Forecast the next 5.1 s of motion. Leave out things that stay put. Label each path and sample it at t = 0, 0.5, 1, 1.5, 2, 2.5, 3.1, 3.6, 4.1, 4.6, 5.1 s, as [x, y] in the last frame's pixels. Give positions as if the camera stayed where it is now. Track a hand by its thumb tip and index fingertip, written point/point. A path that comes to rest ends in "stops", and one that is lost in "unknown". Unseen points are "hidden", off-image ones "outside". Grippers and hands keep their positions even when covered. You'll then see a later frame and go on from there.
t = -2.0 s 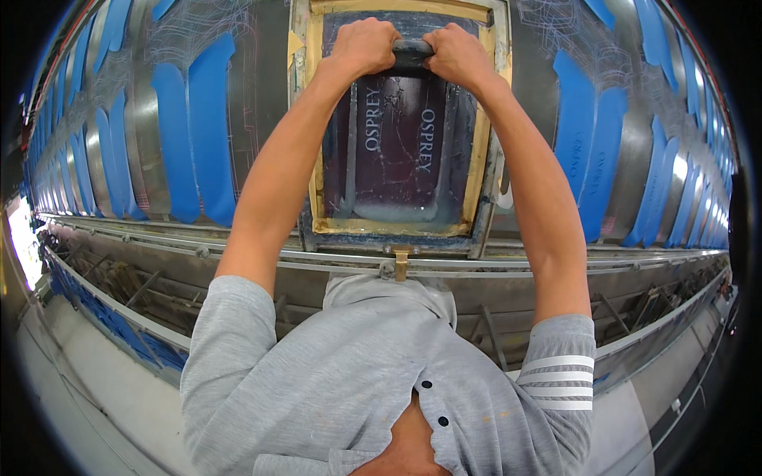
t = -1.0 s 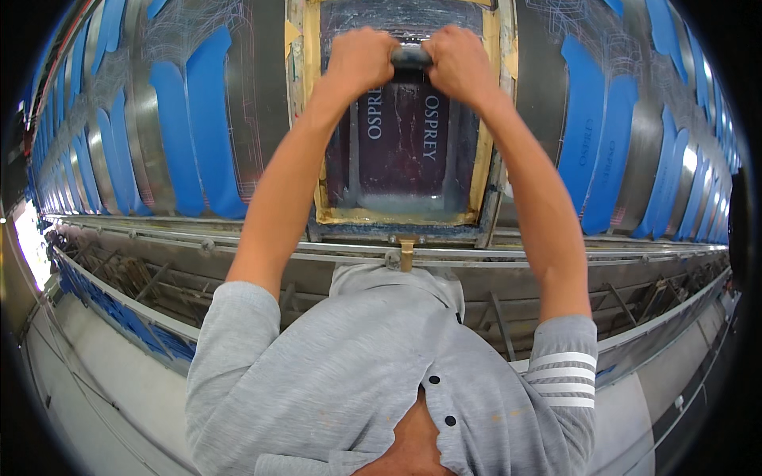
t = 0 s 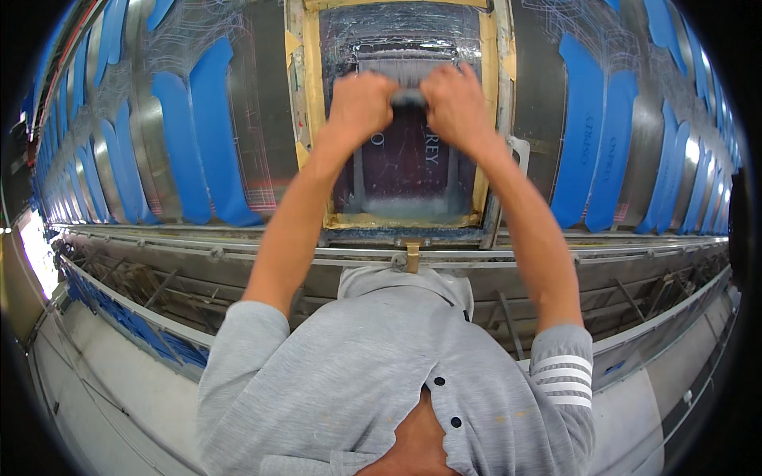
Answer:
dark-handled squeegee: [405, 95] [401, 204] [392, 215] [253, 203] [260, 204] [248, 74] [251, 184] [242, 65] [253, 204] [243, 62] [253, 201]
OSPREY screen-printing frame: [402, 119] [402, 119] [382, 113] [239, 124] [239, 127] [221, 131] stops
left hand: [378, 102]/[396, 90] [381, 209]/[395, 197] [366, 219]/[380, 203] [235, 210]/[244, 196] [244, 217]/[250, 204] [225, 80]/[238, 68] [237, 183]/[247, 172] [225, 75]/[238, 63] [244, 203]/[251, 193] [228, 76]/[239, 61] [240, 197]/[249, 190]
right hand: [435, 101]/[432, 95] [476, 148]/[495, 129] [522, 118]/[519, 124] [352, 109]/[360, 116] [348, 106]/[358, 113] [293, 79]/[310, 57] [267, 182]/[264, 176] [262, 63]/[262, 61] [270, 203]/[268, 196] [261, 61]/[262, 58] [269, 199]/[267, 191]

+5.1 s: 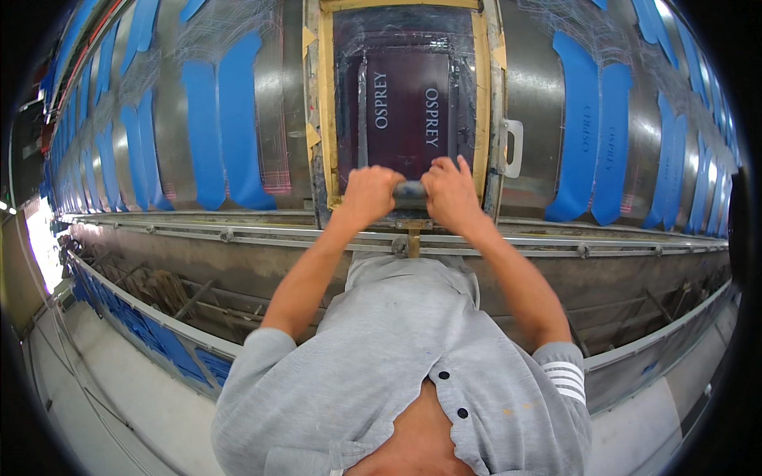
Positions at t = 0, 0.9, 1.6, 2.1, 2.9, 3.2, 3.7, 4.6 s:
dark-handled squeegee: [407, 193] [408, 199] [385, 197] [243, 196] [239, 107] [242, 65] [245, 188] [245, 189]
OSPREY screen-printing frame: [406, 104] [406, 104] [374, 100] [242, 120] [263, 118] [233, 126] stops
left hand: [389, 187]/[401, 181] [390, 199]/[405, 186] [361, 201]/[377, 185] [226, 202]/[235, 190] [224, 115]/[232, 107] [227, 74]/[240, 67] [235, 193]/[244, 181] [234, 195]/[242, 182]
right hand: [431, 191]/[428, 182] [430, 203]/[429, 193] [504, 104]/[503, 113] [326, 112]/[335, 119] [332, 117]/[344, 113] [233, 68]/[237, 44] [259, 190]/[257, 184] [258, 192]/[255, 186]

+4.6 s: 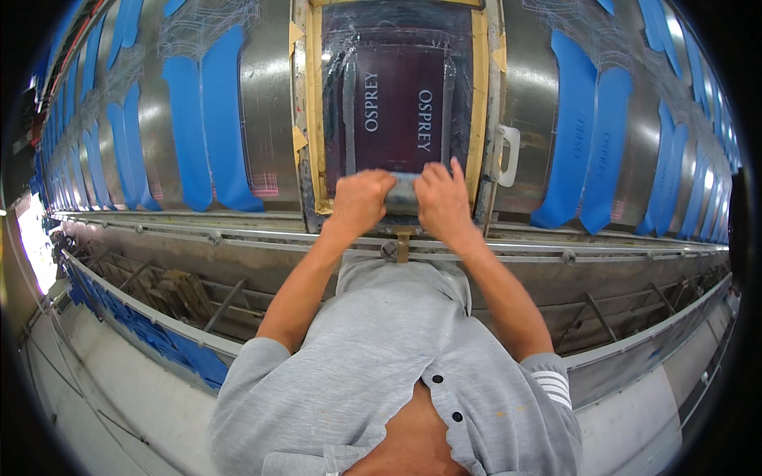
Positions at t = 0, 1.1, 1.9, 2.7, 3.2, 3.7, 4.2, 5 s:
dark-handled squeegee: [400, 188] [397, 185] [399, 198] [402, 206] [399, 209] [398, 186] [419, 24] [406, 113]
left hand: [378, 194]/[394, 179] [377, 185]/[387, 180] [378, 202]/[394, 187] [379, 211]/[397, 195] [375, 215]/[391, 200] [374, 197]/[390, 181] [390, 31]/[401, 26] [379, 113]/[386, 110]
right hand: [424, 194]/[420, 186] [423, 185]/[421, 177] [421, 204]/[419, 188] [526, 117]/[521, 129] [519, 124]/[514, 132] [519, 122]/[516, 130] [454, 31]/[457, 8] [439, 120]/[437, 114]

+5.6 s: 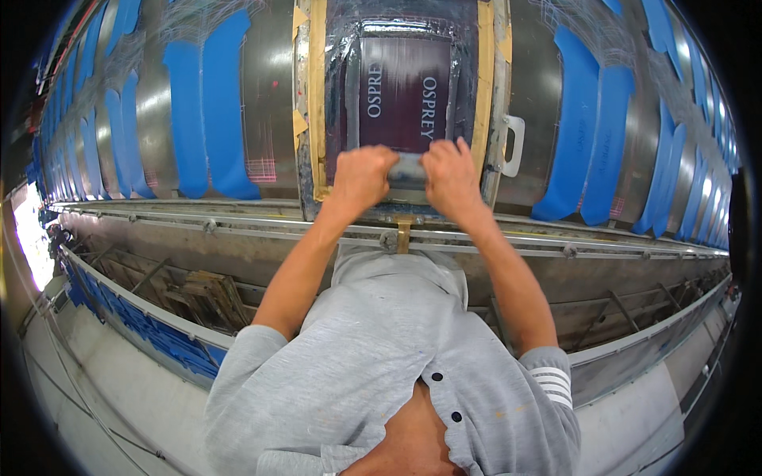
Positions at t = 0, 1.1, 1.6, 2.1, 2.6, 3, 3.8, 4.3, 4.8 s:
dark-handled squeegee: [402, 170] [401, 186] [413, 32] [401, 196] [416, 196] [382, 188] [327, 78] [374, 177] [401, 20]
OSPREY screen-printing frame: [402, 95] [402, 95] [402, 95] [402, 95] [414, 97] [372, 86] [380, 94] stops
left hand: [380, 168]/[397, 158] [381, 185]/[394, 180] [388, 34]/[401, 28] [382, 196]/[396, 185] [389, 203]/[403, 188] [358, 196]/[370, 173] [325, 101]/[322, 91] [352, 188]/[367, 174] [365, 23]/[378, 18]
right hand: [430, 173]/[427, 164] [429, 189]/[426, 179] [440, 41]/[439, 33] [424, 206]/[426, 185] [535, 107]/[531, 112] [497, 98]/[492, 109] [499, 103]/[497, 109] [498, 102]/[496, 109] [438, 18]/outside

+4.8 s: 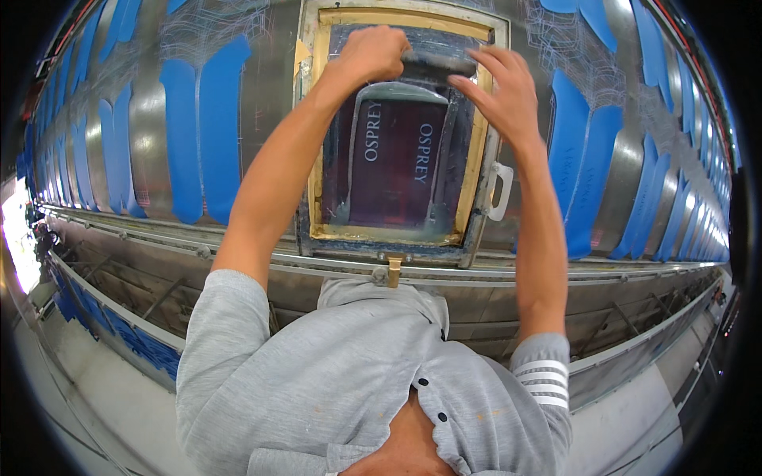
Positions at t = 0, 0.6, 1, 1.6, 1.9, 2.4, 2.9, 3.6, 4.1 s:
dark-handled squeegee: [423, 63] [386, 227] [410, 69] [392, 201] [413, 67] [392, 227] [415, 58] [393, 214] [352, 215]
OSPREY screen-printing frame: [400, 134] [400, 134] [400, 134] [400, 134] [400, 134] [400, 134] [400, 134] [400, 134] [344, 116]
left hand: [388, 63]/[400, 57] [365, 224]/[384, 214] [387, 68]/[398, 63] [372, 200]/[387, 193] [389, 68]/[404, 63] [372, 219]/[389, 210] [389, 57]/[405, 52] [371, 217]/[388, 204] [327, 219]/[343, 205]
right hand: [464, 72]/[473, 52] [408, 229]/[406, 221] [436, 76]/[431, 68] [417, 206]/[415, 199] [437, 76]/[434, 70] [414, 226]/[412, 219] [436, 68]/[436, 62] [493, 158]/[512, 150] [481, 134]/[476, 145]

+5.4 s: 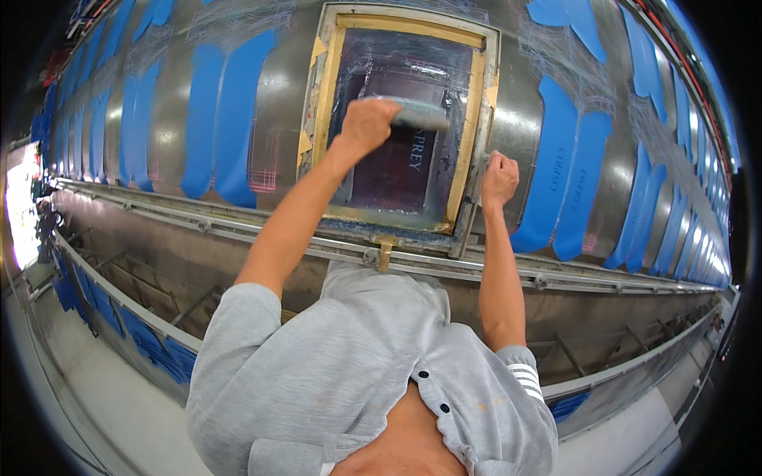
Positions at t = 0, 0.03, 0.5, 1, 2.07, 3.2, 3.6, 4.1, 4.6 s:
dark-handled squeegee: [401, 114] [405, 103] [412, 72] [389, 192] [385, 189] [385, 192] [399, 139] [400, 127] [400, 115]
left hand: [382, 116]/[396, 108] [384, 104]/[398, 97] [389, 75]/[404, 71] [371, 184]/[385, 178] [370, 185]/[384, 178] [370, 190]/[385, 181] [375, 139]/[387, 133] [379, 127]/[394, 122] [381, 111]/[392, 106]
right hand: [494, 150]/[495, 154] [494, 150]/[497, 152] [435, 85]/[434, 77] [413, 192]/[411, 184] outside unknown

